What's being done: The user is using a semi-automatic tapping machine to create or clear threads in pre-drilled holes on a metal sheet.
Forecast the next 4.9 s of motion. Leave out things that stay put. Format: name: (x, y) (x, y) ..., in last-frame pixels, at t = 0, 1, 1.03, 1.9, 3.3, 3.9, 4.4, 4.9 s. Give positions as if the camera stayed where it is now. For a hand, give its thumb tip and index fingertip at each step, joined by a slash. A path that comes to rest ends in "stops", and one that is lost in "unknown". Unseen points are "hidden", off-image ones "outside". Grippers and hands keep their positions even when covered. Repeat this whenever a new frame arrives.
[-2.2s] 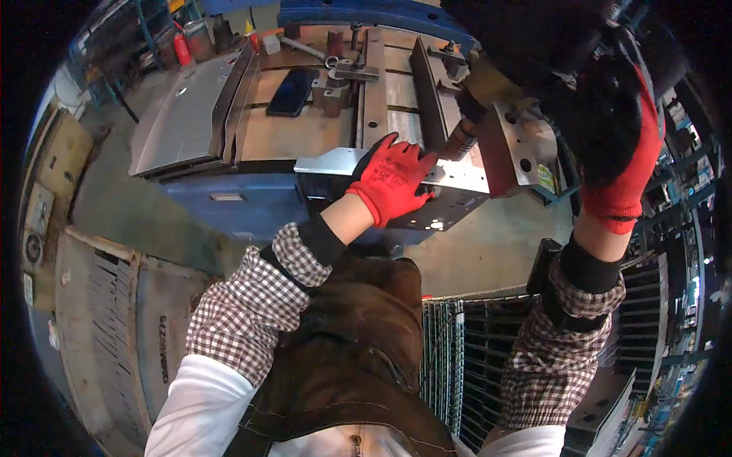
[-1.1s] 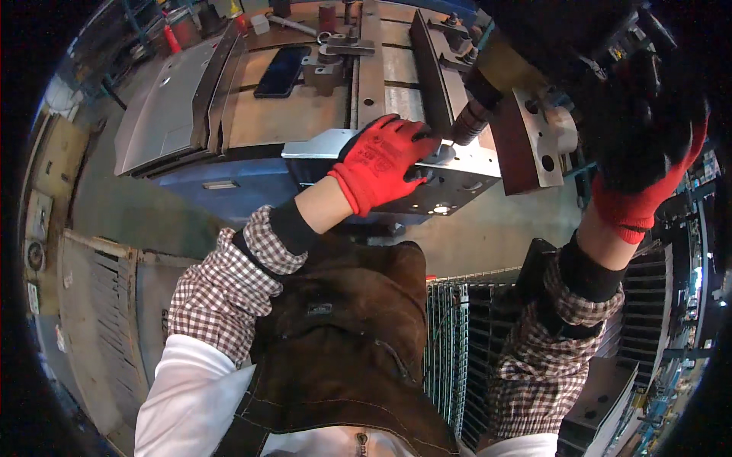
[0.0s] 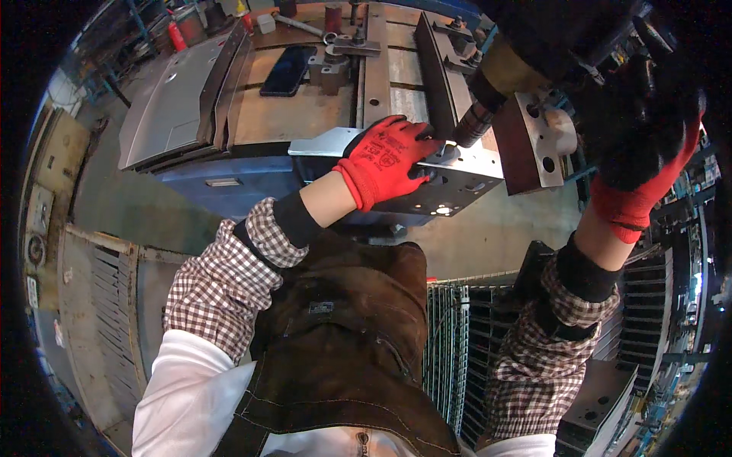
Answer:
flanged metal sheet with holes: (421, 190) (419, 191) (421, 191) (419, 193) (423, 167) (420, 180) (414, 191) (410, 187)
left hand: (419, 177)/(436, 140) (422, 179)/(434, 142) (420, 179)/(433, 142) (420, 177)/(440, 137) (385, 144)/(405, 117) (393, 151)/(414, 124) (418, 174)/(431, 139) (415, 173)/(435, 137)
right hand: (670, 98)/(662, 60) (649, 100)/(666, 78) (655, 108)/(664, 83) (487, 155)/(497, 142) (485, 142)/(487, 141) stops

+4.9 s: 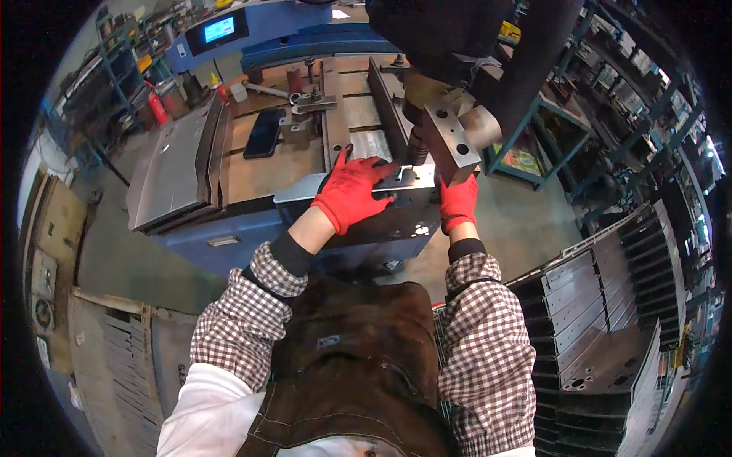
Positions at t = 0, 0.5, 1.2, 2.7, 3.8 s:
tapping machine head: (440, 63) (440, 63) (443, 48) (441, 47) (413, 69)
right hand: (439, 163)/(447, 158) (438, 167)/(445, 160) (508, 65)/(562, 48) (537, 57)/(558, 40) (544, 40)/(545, 5)

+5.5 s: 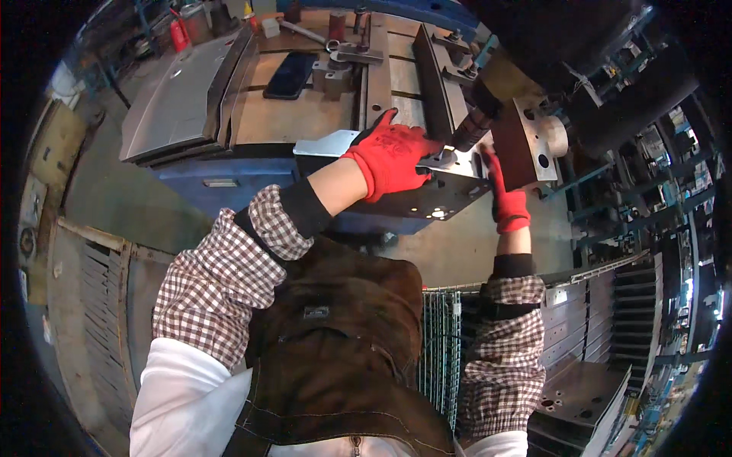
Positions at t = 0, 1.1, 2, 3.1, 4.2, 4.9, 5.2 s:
tapping machine head: (532, 51) (532, 51) (532, 51) (532, 51) (519, 41) (527, 30) (540, 42)
right hand: (486, 151)/(489, 137) (478, 152)/(476, 148) (475, 158)/(475, 152) (474, 158)/(474, 151) (645, 158)/(648, 120) (660, 137)/(658, 89) (623, 125)/(645, 99)

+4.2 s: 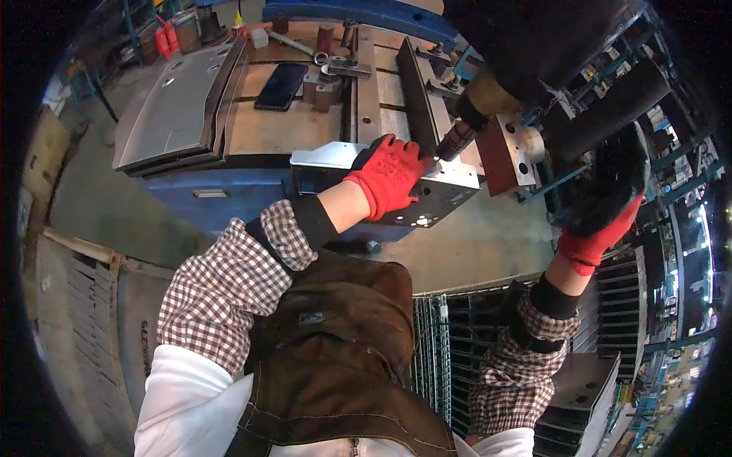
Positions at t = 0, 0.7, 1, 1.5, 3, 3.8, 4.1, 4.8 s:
flanged metal sheet with holes: (409, 206) (414, 206) (416, 205) (414, 205) (364, 199) (388, 121) (398, 119) (371, 114)
tapping machine head: (517, 66) (526, 59) (536, 67) (553, 48) (533, 1) (533, 1) (533, 1) outside
left hand: (410, 198)/(424, 159) (414, 198)/(425, 159) (415, 203)/(426, 162) (412, 203)/(423, 162) (283, 220)/(283, 201) (302, 101)/(309, 101) (390, 162)/(404, 96) (416, 168)/(430, 116)
right hand: (626, 172)/(631, 138) (639, 157)/(641, 113) (607, 145)/(628, 120) (648, 107)/(648, 88) (439, 228)/(449, 218) (471, 115)/(471, 128) (476, 117)/(475, 129) (568, 104)/(570, 100)

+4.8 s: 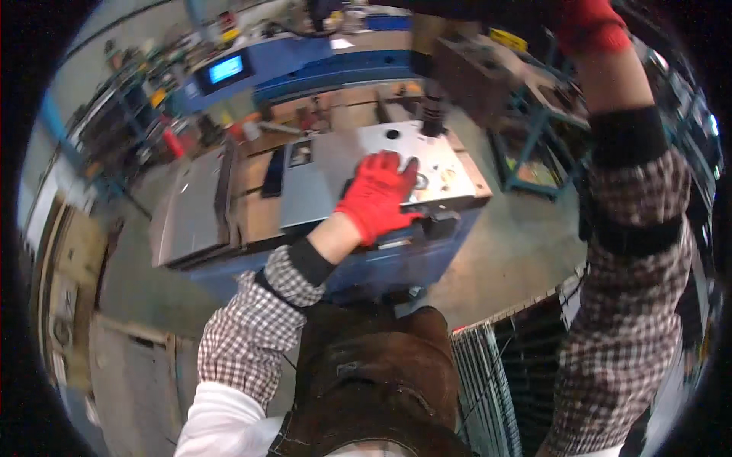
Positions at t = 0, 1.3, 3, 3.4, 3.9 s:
flanged metal sheet with holes: (360, 177) (377, 168) (374, 170) stops
tapping machine head: (446, 17) (497, 5) (488, 42) (492, 50) (487, 55)
left hand: (413, 214)/(413, 163) (439, 216)/(436, 164) stops
right hand: (542, 96)/(545, 90) outside (565, 29)/(553, 10) (585, 26)/outside (573, 28)/outside

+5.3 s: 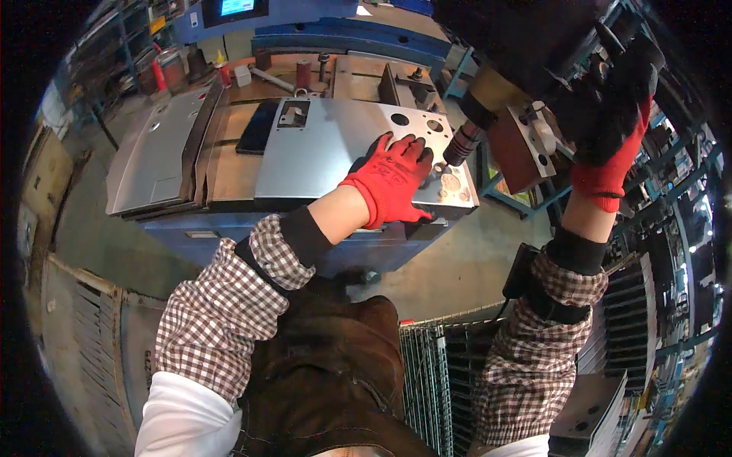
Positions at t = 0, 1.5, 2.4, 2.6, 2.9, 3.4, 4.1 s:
right hand: (616, 79)/(624, 53) (465, 179)/(460, 169) (470, 178)/(461, 169) (466, 181)/(462, 169) (470, 177)/(463, 169) (549, 165)/(548, 145) (615, 80)/(608, 67)

